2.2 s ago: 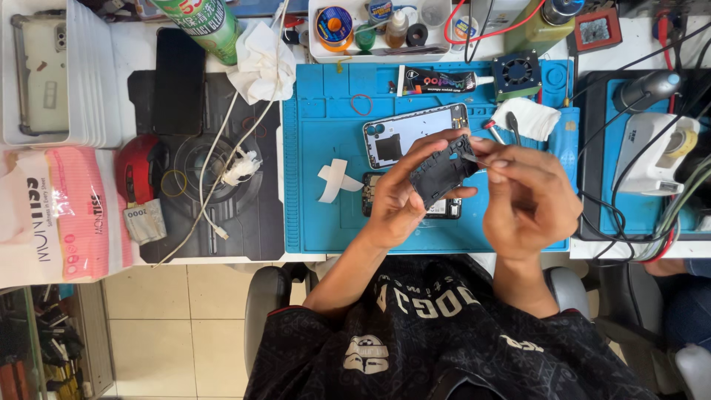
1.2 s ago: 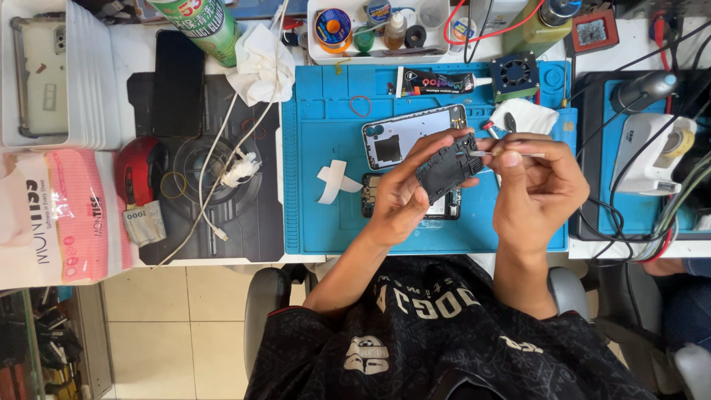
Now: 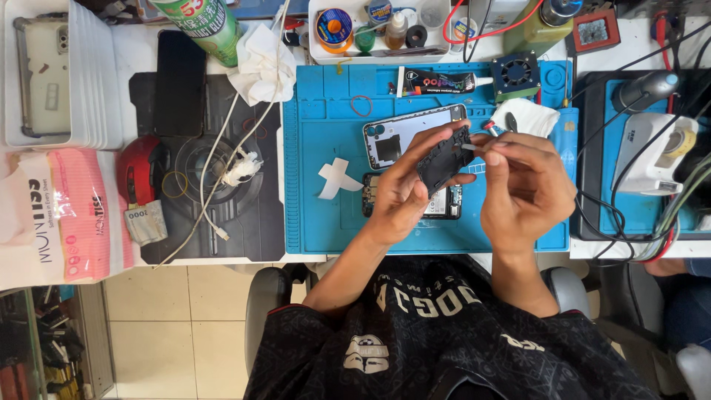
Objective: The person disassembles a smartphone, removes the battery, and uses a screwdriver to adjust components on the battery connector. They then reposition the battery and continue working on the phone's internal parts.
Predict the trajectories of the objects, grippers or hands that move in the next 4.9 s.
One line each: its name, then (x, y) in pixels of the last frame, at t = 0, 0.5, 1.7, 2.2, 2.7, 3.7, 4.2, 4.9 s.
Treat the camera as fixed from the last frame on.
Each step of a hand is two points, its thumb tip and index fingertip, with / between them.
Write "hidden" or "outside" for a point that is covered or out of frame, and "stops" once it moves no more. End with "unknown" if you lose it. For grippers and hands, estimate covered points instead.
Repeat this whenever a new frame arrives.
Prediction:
black plastic motherboard cover: (444, 160) (442, 159) (445, 160) (441, 157) (441, 158) (436, 148) (446, 166) (546, 106)
left hand: (420, 188)/(450, 129) (412, 184)/(444, 128) (418, 183)/(446, 129) (411, 179)/(439, 126) (411, 180)/(440, 127) (407, 175)/(435, 120) (424, 199)/(442, 150) (383, 196)/(385, 154)
right hand: (491, 150)/(500, 147) (494, 147)/(503, 142) (499, 144)/(501, 143) (641, 41)/(629, 48) outside/(647, 10) (572, 67)/(557, 86) (491, 139)/(440, 153) (582, 120)/(522, 108)

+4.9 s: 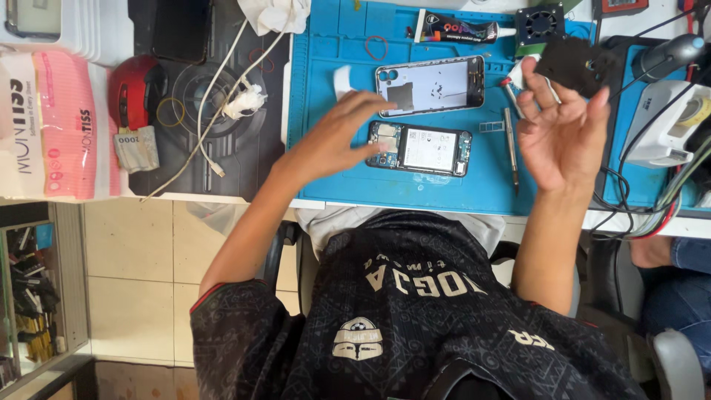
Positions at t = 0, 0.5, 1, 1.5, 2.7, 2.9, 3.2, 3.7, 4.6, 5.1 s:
black plastic motherboard cover: (575, 66) (551, 69) (477, 100) (395, 148) stops
left hand: (388, 151)/(396, 105) (376, 178)/(384, 112) (382, 182)/(386, 111) (380, 187)/(387, 115) (379, 171)/(384, 131) (379, 171)/(384, 131) (379, 171)/(384, 133) (380, 171)/(383, 135) (376, 167)/(384, 128) (380, 169)/(389, 131)
right hand: (612, 82)/(548, 67) (576, 91)/(521, 69) (482, 127)/(474, 78) (401, 179)/(403, 130) (402, 180)/(401, 143) (401, 180)/(402, 143) (401, 179)/(401, 143) (401, 180)/(400, 143) (403, 181)/(399, 149) (403, 181)/(396, 151)

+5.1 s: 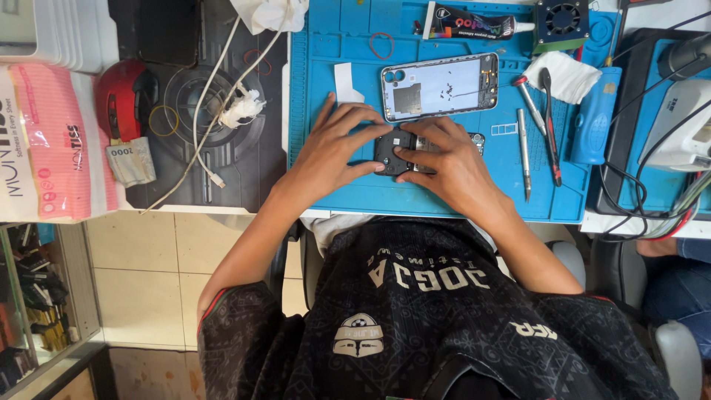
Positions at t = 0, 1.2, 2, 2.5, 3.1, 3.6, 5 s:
left hand: (379, 172)/(388, 132) (380, 170)/(390, 132) (390, 182)/(391, 140) (394, 177)/(399, 131) (394, 175)/(388, 136) (396, 178)/(391, 135) (471, 111)/(482, 36)
right hand: (403, 185)/(397, 154) (401, 192)/(402, 172) (383, 194)/(413, 127) (402, 175)/(414, 134) (391, 176)/(408, 141) (403, 172)/(404, 140) (496, 59)/(493, 62)

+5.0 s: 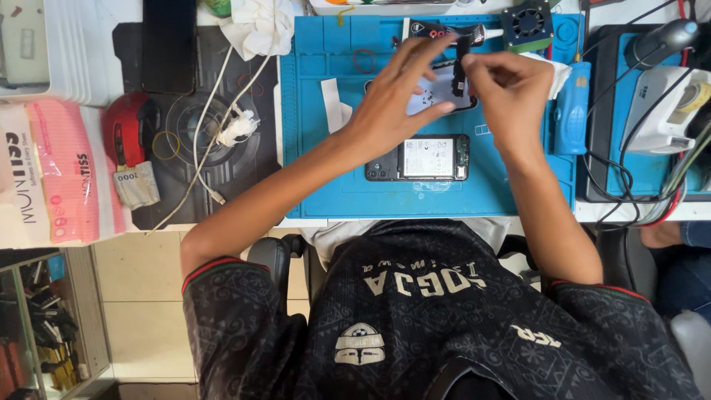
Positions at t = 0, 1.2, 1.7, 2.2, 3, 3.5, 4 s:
narrow black speaker module: (460, 66) (492, 59) (488, 36) (488, 39) (496, 50) stops
left hand: (449, 109)/(449, 38) (473, 61)/(476, 48) (465, 37)/(470, 28) (467, 48)/(481, 26) (468, 67)/(488, 36) (469, 64)/(488, 35) (467, 60)/(487, 41)
right hand: (469, 59)/(467, 62) outside outside unknown

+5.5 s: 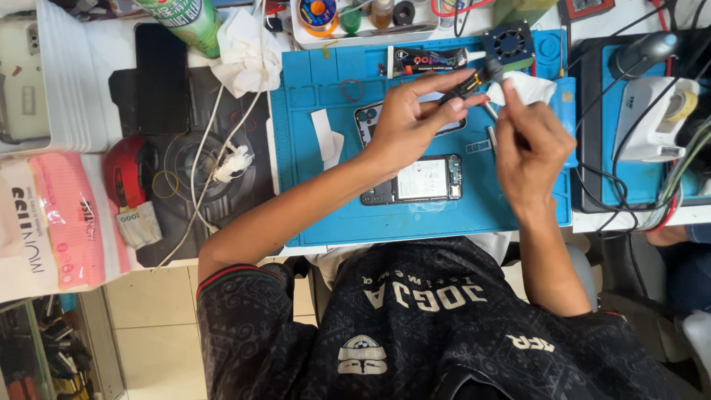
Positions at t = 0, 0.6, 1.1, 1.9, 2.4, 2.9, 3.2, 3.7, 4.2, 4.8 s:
narrow black speaker module: (468, 86) (471, 87) (473, 80) (473, 73) (474, 78) (480, 86) (482, 86) (481, 83) (479, 100) (466, 96)
black and red toothbrush: (515, 122) (501, 134) (497, 131) (508, 127) (517, 121) (526, 121) (500, 137) (495, 138) (541, 108) (496, 141)
left hand: (466, 104)/(475, 69) (464, 102)/(476, 69) (459, 94)/(474, 67) (455, 91)/(470, 61) (458, 94)/(474, 61) (464, 102)/(478, 70) (464, 102)/(477, 72) (461, 101)/(479, 69) (461, 100)/(478, 94) (475, 123)/(466, 54)
right hand: (499, 116)/(501, 90) (495, 122)/(496, 95) (490, 123)/(491, 95) (490, 120)/(492, 93) (500, 115)/(503, 89) (506, 109)/(511, 84) (497, 117)/(495, 96) (492, 120)/(489, 97) (507, 107)/(522, 82) (476, 113)/(484, 106)

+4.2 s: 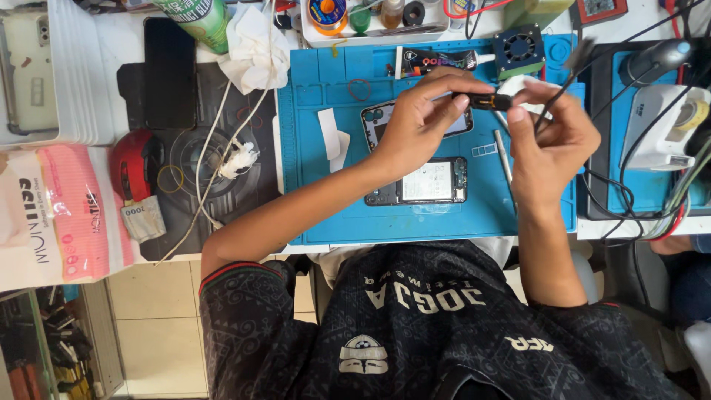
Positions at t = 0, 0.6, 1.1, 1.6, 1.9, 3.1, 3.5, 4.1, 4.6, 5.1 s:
narrow black speaker module: (484, 101) (472, 98) (470, 82) (473, 81) (477, 90) (471, 82) stops
black and red toothbrush: (547, 110) (501, 143) (490, 141) (508, 152) (517, 130) (579, 25) (561, 61) (534, 116) (529, 126) (521, 133)
left hand: (466, 101)/(484, 96) (480, 124)/(472, 56) (452, 94)/(490, 60) (449, 110)/(489, 62) (452, 114)/(489, 67) (449, 93)/(486, 63) (440, 86)/(481, 57) (444, 90)/(485, 55) (434, 87)/(485, 57) (436, 87)/(486, 55)
right hand: (513, 109)/(528, 85) (481, 114)/(489, 107) (470, 137)/(477, 109) (483, 134)/(486, 108) (495, 126)/(493, 102) (589, 43)/(582, 21) outside (510, 113)/(510, 96) (514, 113)/(517, 99) (509, 121)/(514, 103)

